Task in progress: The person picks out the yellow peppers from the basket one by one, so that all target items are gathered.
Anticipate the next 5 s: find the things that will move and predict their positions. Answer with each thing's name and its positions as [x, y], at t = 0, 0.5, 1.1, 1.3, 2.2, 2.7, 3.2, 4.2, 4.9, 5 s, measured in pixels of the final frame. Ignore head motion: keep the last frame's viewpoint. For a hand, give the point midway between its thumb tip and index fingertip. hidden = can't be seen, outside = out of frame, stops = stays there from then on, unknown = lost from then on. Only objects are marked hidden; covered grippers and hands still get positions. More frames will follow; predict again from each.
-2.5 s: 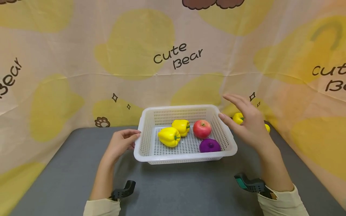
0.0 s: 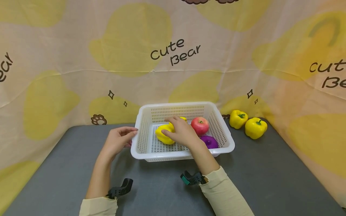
yellow bell pepper: [165, 134] [165, 134] [161, 139] [161, 139] [163, 124] [178, 122] [218, 116] [250, 108] [250, 112] [249, 112]
right hand: [161, 127] [160, 132] [157, 137] [156, 137] [161, 125] [176, 120] [219, 115] [252, 105] [249, 108] [248, 108]

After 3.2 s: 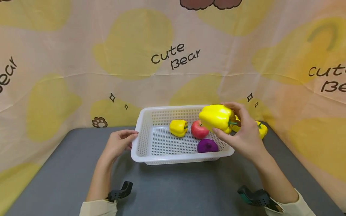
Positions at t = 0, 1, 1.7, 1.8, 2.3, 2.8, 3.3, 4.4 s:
yellow bell pepper: [217, 119] [249, 112] [250, 115] [249, 115] [245, 119] [240, 123] [238, 126] [235, 131]
right hand: [218, 118] [251, 108] [248, 111] [247, 111] [242, 114] [237, 118] [235, 120] [230, 127]

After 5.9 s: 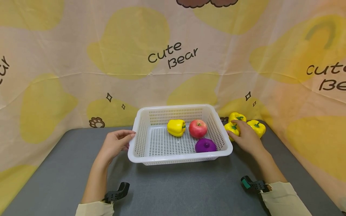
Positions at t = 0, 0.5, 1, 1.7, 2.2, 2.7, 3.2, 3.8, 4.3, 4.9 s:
yellow bell pepper: [176, 127] [176, 127] [176, 127] [176, 127] [176, 127] [176, 127] [175, 127] [174, 131] [174, 133] [174, 137]
right hand: [228, 127] [228, 127] [229, 124] [226, 118] [194, 115] [172, 118] [170, 126] [170, 130] [169, 133] [169, 137]

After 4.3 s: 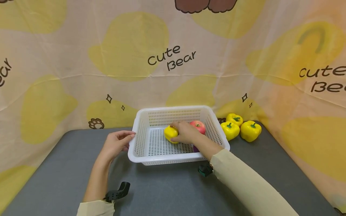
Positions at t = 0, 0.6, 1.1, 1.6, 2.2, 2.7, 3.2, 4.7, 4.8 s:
yellow bell pepper: [172, 134] [173, 137] [171, 135] [171, 136] [170, 137] [171, 134] [170, 132] [237, 124] [238, 124]
right hand: [168, 134] [168, 138] [166, 134] [167, 136] [163, 136] [165, 133] [165, 130] [236, 122] [237, 122]

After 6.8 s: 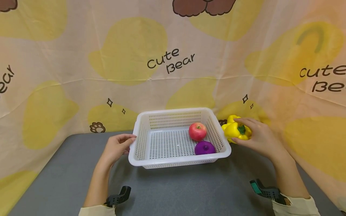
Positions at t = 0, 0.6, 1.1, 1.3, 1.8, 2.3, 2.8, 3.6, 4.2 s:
yellow bell pepper: [238, 132] [239, 131] [244, 132] [245, 133] [245, 136] [244, 139] [243, 142] [242, 142] [240, 141]
right hand: [232, 131] [235, 129] [240, 130] [240, 132] [241, 135] [238, 138] [238, 141] [236, 140] [236, 137]

